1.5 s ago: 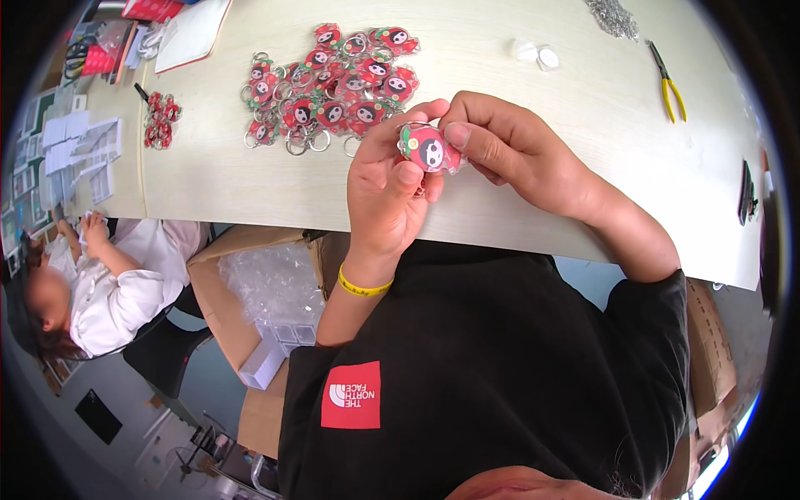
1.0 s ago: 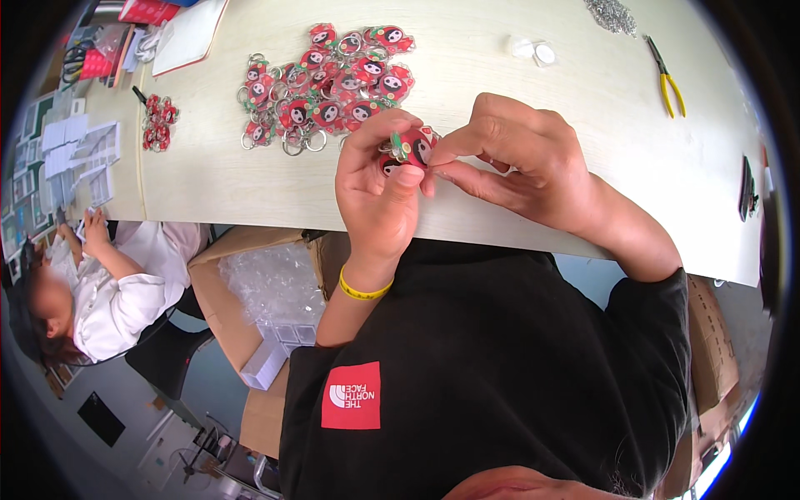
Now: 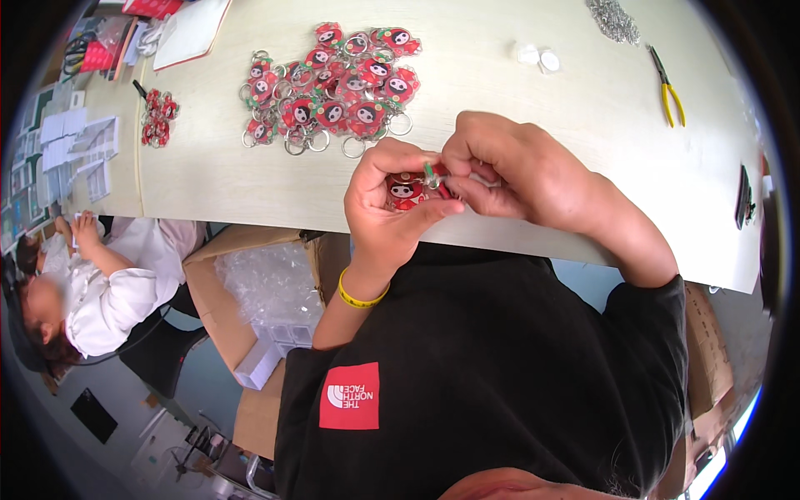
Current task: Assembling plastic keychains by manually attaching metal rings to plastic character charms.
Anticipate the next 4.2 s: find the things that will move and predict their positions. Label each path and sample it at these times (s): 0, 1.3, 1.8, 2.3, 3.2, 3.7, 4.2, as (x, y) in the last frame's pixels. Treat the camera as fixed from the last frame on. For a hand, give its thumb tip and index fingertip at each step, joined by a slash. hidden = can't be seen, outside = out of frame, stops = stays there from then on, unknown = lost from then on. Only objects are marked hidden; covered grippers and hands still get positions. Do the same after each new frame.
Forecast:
red character keychain: (439, 182) (408, 144) (408, 129) (432, 154) (408, 154) (399, 142) (410, 149)
red character keychain: (404, 191) (401, 177) (400, 171) (414, 190) (399, 192) (392, 176) (400, 178)
wad of clear plastic film: hidden hidden hidden hidden (503, 39) (481, 78) (457, 119)
left hand: (461, 204)/(423, 159) (350, 141)/(406, 108) (387, 142)/(405, 104) (399, 163)/(422, 123) (351, 160)/(410, 123) (337, 144)/(389, 127) (365, 141)/(391, 126)
right hand: (463, 165)/(464, 149) (441, 163)/(402, 114) (442, 156)/(436, 136) (452, 117)/(448, 101) (511, 21)/(498, 31) (466, 123)/(461, 125) (431, 128)/(434, 121)

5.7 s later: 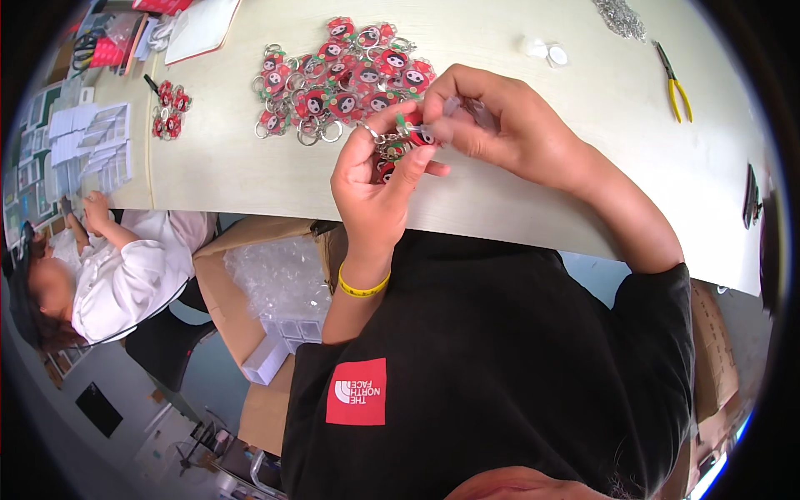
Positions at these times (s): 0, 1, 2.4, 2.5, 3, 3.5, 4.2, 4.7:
red character keychain: (418, 132) hidden (149, 138) (149, 138) (149, 138) (149, 138) hidden hidden
red character keychain: (389, 164) (277, 172) (242, 152) (202, 135) hidden hidden hidden hidden
wad of clear plastic film: (472, 115) hidden hidden hidden hidden hidden (525, 147) (528, 146)
left hand: (428, 145)/(411, 104) (171, 84)/(164, 81) (236, 162)/(222, 152) (202, 141)/(189, 135) (225, 89)/(207, 68) (339, 73)/(332, 59) (445, 123)/(452, 85) (459, 138)/(456, 106)
right hand: (440, 136)/(440, 117) (537, 77)/(544, 86) (497, 91)/(499, 86) (500, 87)/(506, 87) (520, 64)/(520, 72) (511, 69)/(499, 63) (485, 144)/(492, 124) (480, 136)/(484, 120)

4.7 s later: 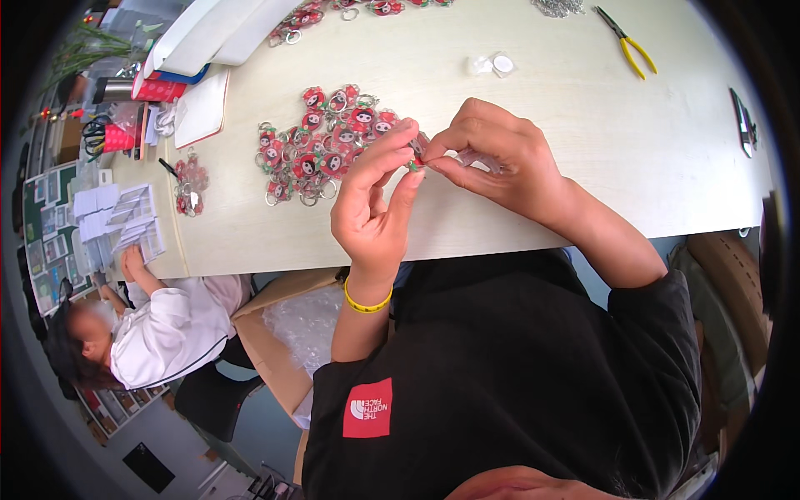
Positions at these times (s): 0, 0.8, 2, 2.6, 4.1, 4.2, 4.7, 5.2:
red character keychain: (418, 152) (422, 158) (413, 158) (430, 139) (417, 161) (420, 163) (430, 175) (320, 196)
wad of clear plastic film: (481, 161) (476, 156) (512, 72) (470, 123) (491, 161) (486, 164) (481, 158) (467, 148)
left hand: (420, 173)/(405, 147) (436, 181)/(409, 143) (417, 172)/(404, 130) (424, 148)/(420, 114) (441, 180)/(417, 136) (442, 178)/(419, 137) (450, 187)/(429, 148) (299, 202)/(322, 155)
right hand: (439, 166)/(434, 151) (440, 176)/(439, 157) (475, 80)/(478, 63) (436, 115)/(452, 107) (444, 176)/(444, 164) (446, 173)/(449, 164) (450, 177)/(453, 161) (428, 91)/(413, 75)

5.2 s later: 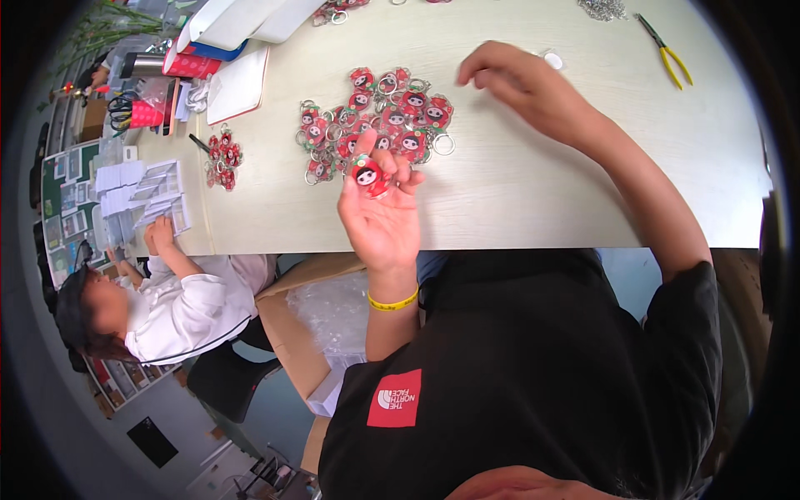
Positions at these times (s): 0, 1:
red character keychain: (369, 176) (418, 175)
wad of clear plastic film: (522, 141) (495, 118)
left hand: (347, 181)/(372, 135) (460, 163)/(432, 126)
right hand: (481, 81)/(466, 65) (466, 138)/(454, 119)

